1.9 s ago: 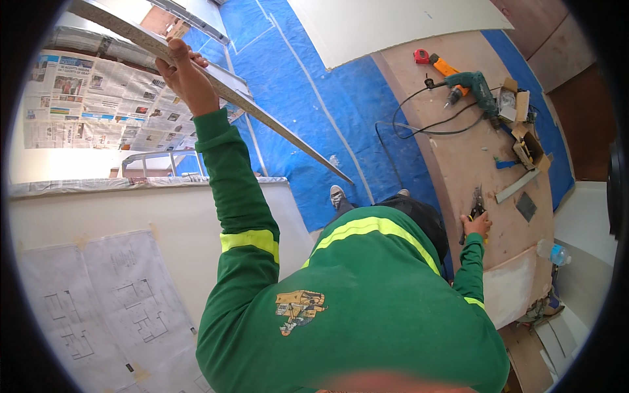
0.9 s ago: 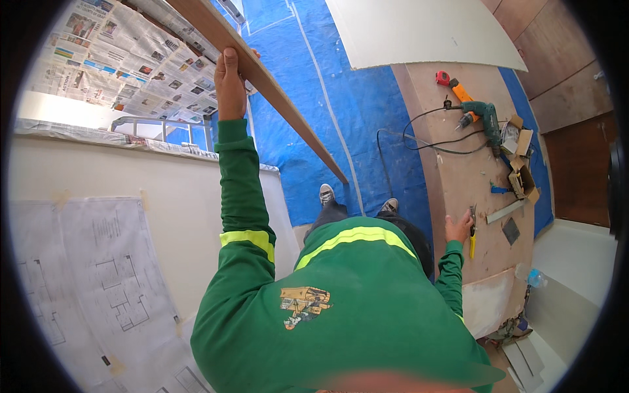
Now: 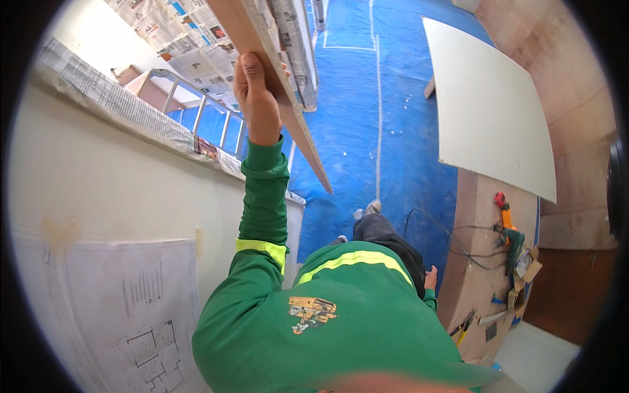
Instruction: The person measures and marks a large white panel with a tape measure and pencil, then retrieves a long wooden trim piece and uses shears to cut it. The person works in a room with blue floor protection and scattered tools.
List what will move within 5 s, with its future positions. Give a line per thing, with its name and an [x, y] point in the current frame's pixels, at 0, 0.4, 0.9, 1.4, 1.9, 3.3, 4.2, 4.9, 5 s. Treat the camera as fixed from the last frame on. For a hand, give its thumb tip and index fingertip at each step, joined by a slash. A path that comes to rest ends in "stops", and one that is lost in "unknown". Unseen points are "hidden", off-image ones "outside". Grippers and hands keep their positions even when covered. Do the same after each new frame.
long wooden trim strip: [278, 86] [201, 86] [147, 148] [140, 165] [126, 200] [192, 151] [529, 226] [523, 291] [525, 294]
left hand: [243, 58]/[266, 55] [181, 53]/[198, 51] [128, 94]/[142, 86] [107, 122]/[120, 109] [94, 137]/[105, 135] [235, 24]/[205, 64] [560, 194]/[550, 248] [569, 292]/[555, 307] [571, 294]/[558, 306]
right hand: [419, 269]/[433, 263] [411, 203]/[416, 197] [375, 112]/[376, 109] [329, 94]/[329, 94] [272, 86]/[274, 87] [243, 118]/[242, 122] [287, 132]/[286, 134] [297, 209]/[298, 208] [294, 223]/[294, 223]

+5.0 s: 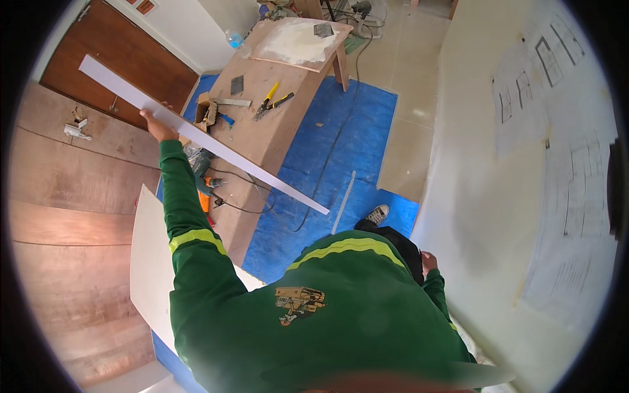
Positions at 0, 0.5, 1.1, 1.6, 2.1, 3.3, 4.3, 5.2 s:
long wooden trim strip: [201, 140] [211, 119] [208, 84] stops
left hand: [140, 110]/[158, 100] [134, 104]/[141, 102] [140, 145]/[142, 146] [320, 39]/[330, 48] [364, 44]/[374, 53] [393, 18]/[391, 18] outside/[388, 1] outside
right hand: [419, 254]/[418, 252] [429, 233]/[428, 234] [438, 182]/[436, 185] [435, 126]/[436, 131] [449, 82]/[450, 87] [451, 40]/[451, 42] [440, 4]/[440, 5] outside

